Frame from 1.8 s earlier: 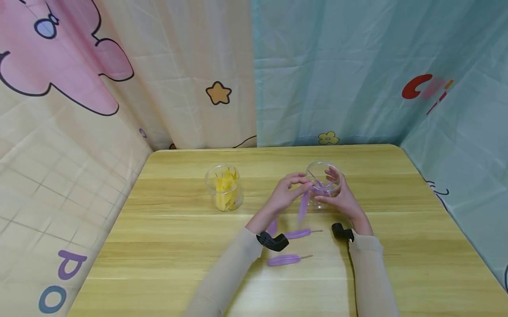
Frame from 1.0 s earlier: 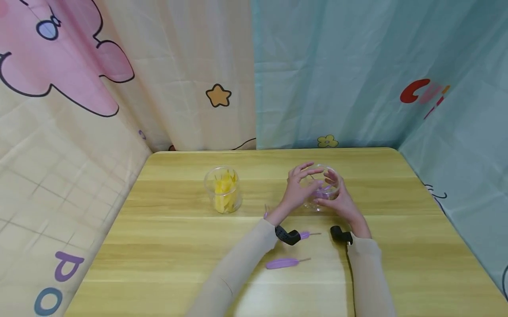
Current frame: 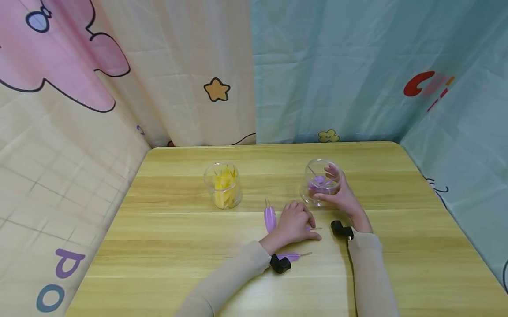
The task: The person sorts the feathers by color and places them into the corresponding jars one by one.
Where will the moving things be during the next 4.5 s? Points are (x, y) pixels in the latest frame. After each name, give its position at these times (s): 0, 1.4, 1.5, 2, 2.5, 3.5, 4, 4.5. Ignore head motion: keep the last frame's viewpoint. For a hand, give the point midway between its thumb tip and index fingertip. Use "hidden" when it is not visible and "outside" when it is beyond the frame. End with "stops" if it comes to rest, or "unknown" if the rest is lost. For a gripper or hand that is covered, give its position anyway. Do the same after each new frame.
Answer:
purple feather: (268, 217) (268, 217) (268, 217) (268, 217) (268, 217) (265, 224) (264, 227) hidden
left hand: (316, 236) (319, 162) (319, 153) (315, 163) (280, 179) (267, 205) (271, 207) (279, 195)

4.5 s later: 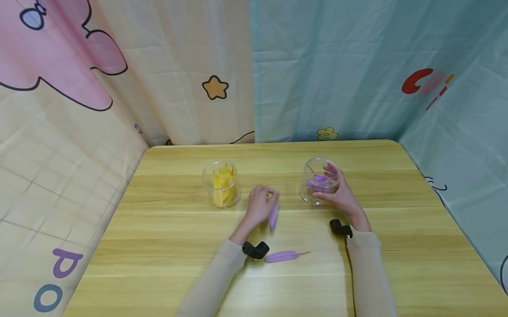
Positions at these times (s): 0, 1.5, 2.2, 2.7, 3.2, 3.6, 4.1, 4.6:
purple feather: (273, 220) (273, 220) (272, 220) hidden hidden hidden (313, 162) (312, 170)
left hand: (277, 194) (282, 182) (268, 204) (269, 205) (277, 199) (296, 178) (316, 146) (314, 158)

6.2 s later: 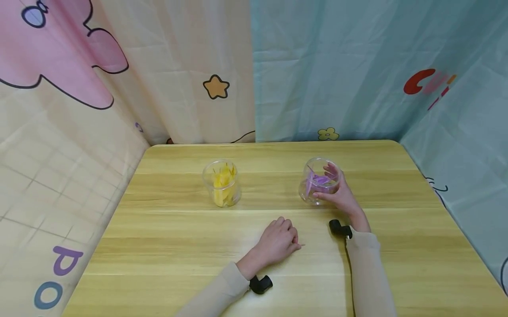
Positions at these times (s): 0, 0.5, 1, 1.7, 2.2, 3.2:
purple feather: hidden hidden hidden (317, 160) (312, 171) (312, 174)
left hand: (296, 248) (295, 243) (305, 190) (316, 146) (313, 163) (290, 178)

